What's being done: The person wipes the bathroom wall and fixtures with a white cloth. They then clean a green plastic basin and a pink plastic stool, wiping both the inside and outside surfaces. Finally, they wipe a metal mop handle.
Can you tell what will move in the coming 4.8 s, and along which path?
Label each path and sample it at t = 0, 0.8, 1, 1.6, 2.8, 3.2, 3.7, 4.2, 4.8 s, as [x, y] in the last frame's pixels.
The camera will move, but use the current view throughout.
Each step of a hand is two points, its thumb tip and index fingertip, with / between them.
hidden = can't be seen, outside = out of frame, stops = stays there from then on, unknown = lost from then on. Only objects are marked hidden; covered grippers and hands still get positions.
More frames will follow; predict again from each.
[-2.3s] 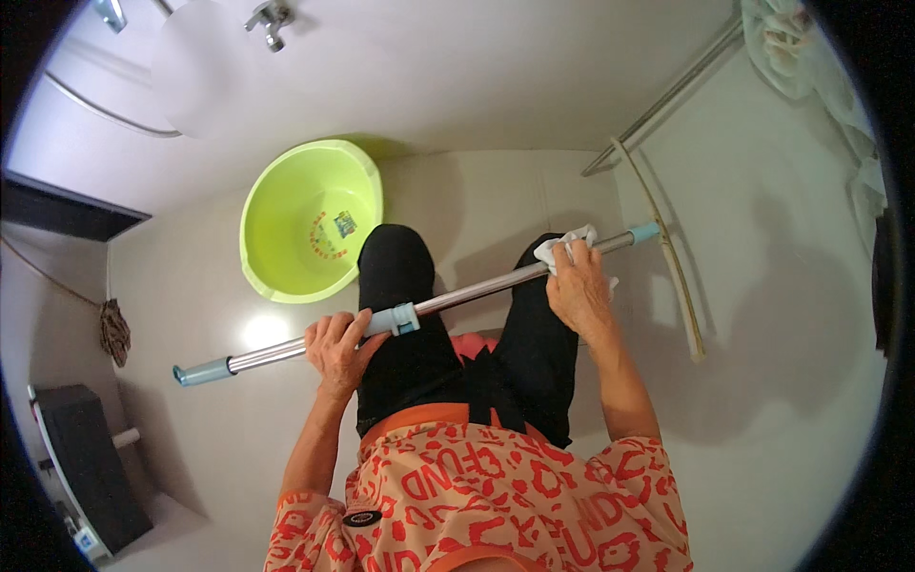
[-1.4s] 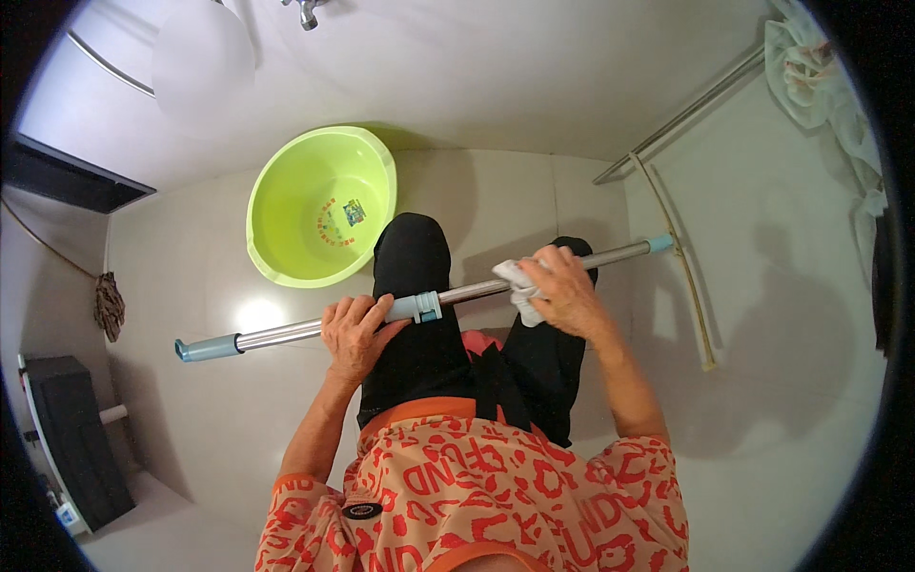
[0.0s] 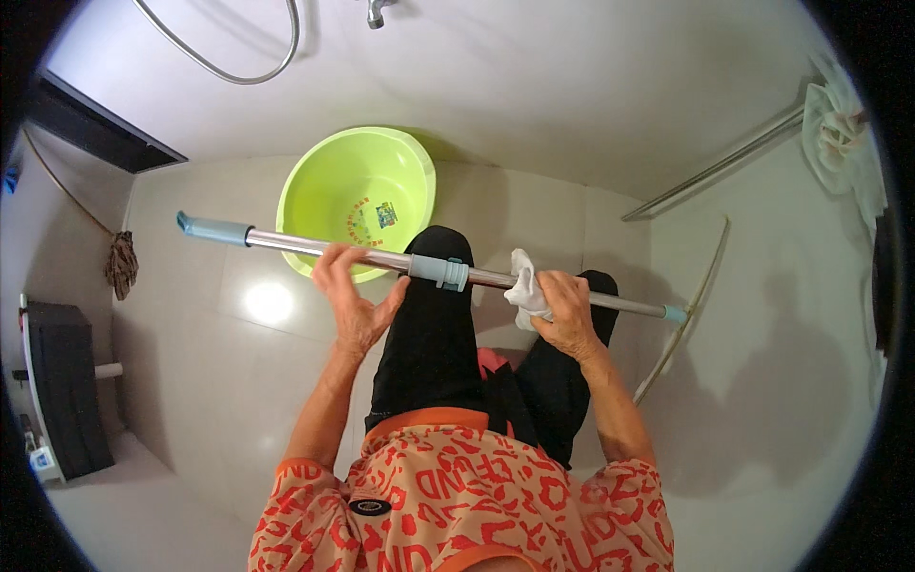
metal-handled squeegee mop: [465, 275] [433, 265] [449, 271] [450, 272] [416, 258] [403, 255] [412, 254] [425, 256] [411, 253]
white cloth: [526, 290] [437, 264] [468, 277] [596, 311] [441, 257] [419, 259] [453, 266] [453, 257] [413, 248]
left hand: [401, 277]/[367, 251] [335, 235]/[368, 240] [333, 235]/[368, 242] [336, 235]/[368, 240] [381, 232]/[405, 228] [412, 250]/[402, 229] [420, 258]/[405, 241] [424, 262]/[399, 226] [390, 273]/[400, 233]
right hand: [533, 314]/[537, 276] [444, 286]/[446, 254] [478, 295]/[479, 264] [610, 311]/[613, 291] [481, 226]/[453, 219] [432, 226]/[432, 212] [485, 266]/[503, 269] [482, 264]/[501, 276] [486, 277]/[490, 264]

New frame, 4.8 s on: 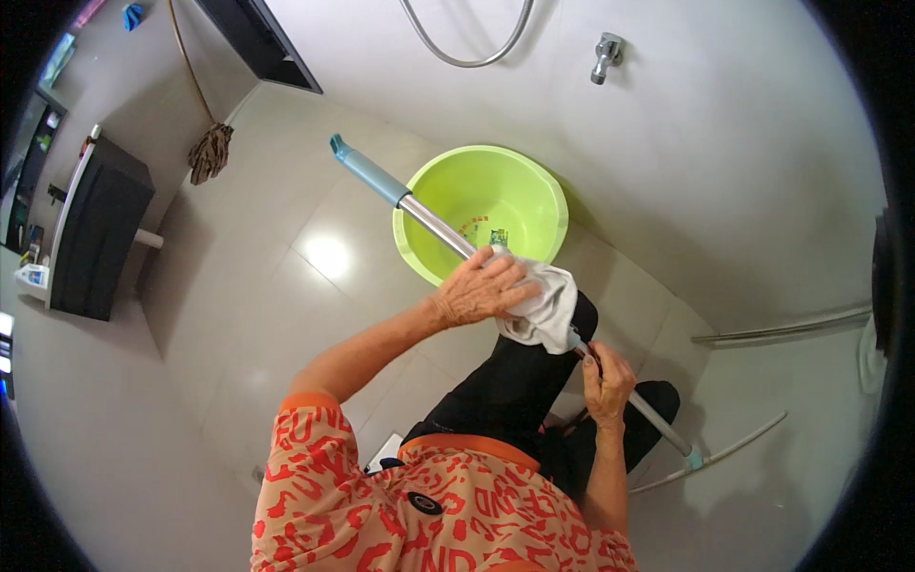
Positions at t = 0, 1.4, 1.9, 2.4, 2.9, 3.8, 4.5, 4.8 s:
metal-handled squeegee mop: [536, 306] [544, 307] [550, 315] [556, 324] [567, 328] [573, 350] [574, 349] [572, 357]
white cloth: [540, 303] [439, 218] [411, 182] [475, 249] [561, 315] [489, 244] [627, 355] [579, 329]
left hand: [507, 312]/[538, 287] [399, 215]/[436, 193] [384, 179]/[397, 167] [462, 239]/[465, 235] [545, 316]/[563, 306] [465, 247]/[493, 210] [541, 353]/[521, 316] [532, 352]/[524, 323]
right hand: [587, 356]/[593, 345] [598, 347]/[601, 345] [598, 363]/[604, 356] [594, 363]/[605, 361] [592, 358]/[605, 356] [583, 361]/[598, 345] [649, 370]/[654, 344] [559, 364]/[577, 339]

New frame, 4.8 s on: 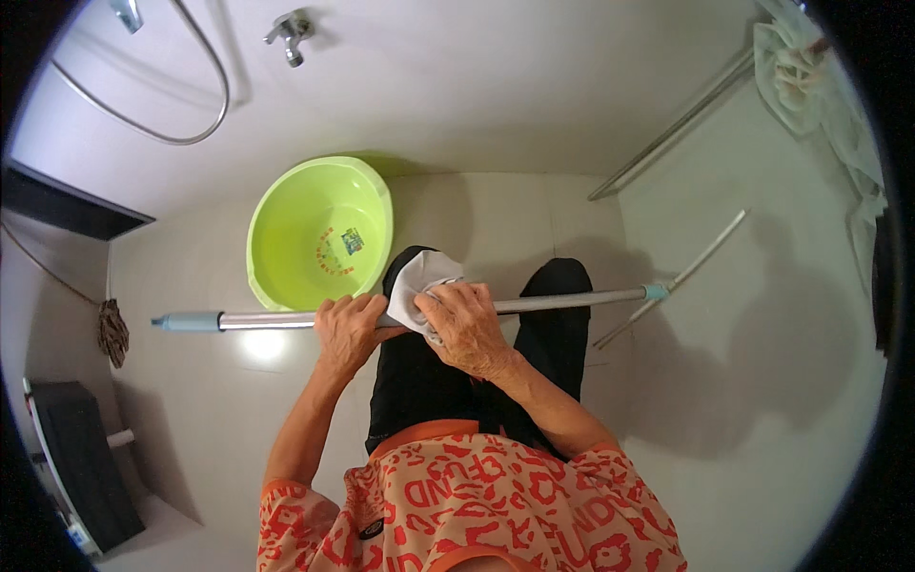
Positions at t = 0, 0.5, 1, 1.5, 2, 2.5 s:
metal-handled squeegee mop: [436, 312] [438, 312] [408, 313] [401, 305] [390, 309] [386, 313]
white cloth: [422, 287] [543, 292] [443, 289] [547, 274] [505, 271] [584, 257]
left hand: [404, 329]/[377, 314] [395, 329]/[368, 315] [362, 330]/[339, 321] [355, 325]/[335, 288] [463, 298]/[466, 280] [469, 308]/[476, 286]
right hand: [429, 325]/[423, 298] [559, 289]/[559, 270] [447, 310]/[446, 302] [554, 261]/[549, 254] [501, 287]/[496, 276] [569, 276]/[580, 255]

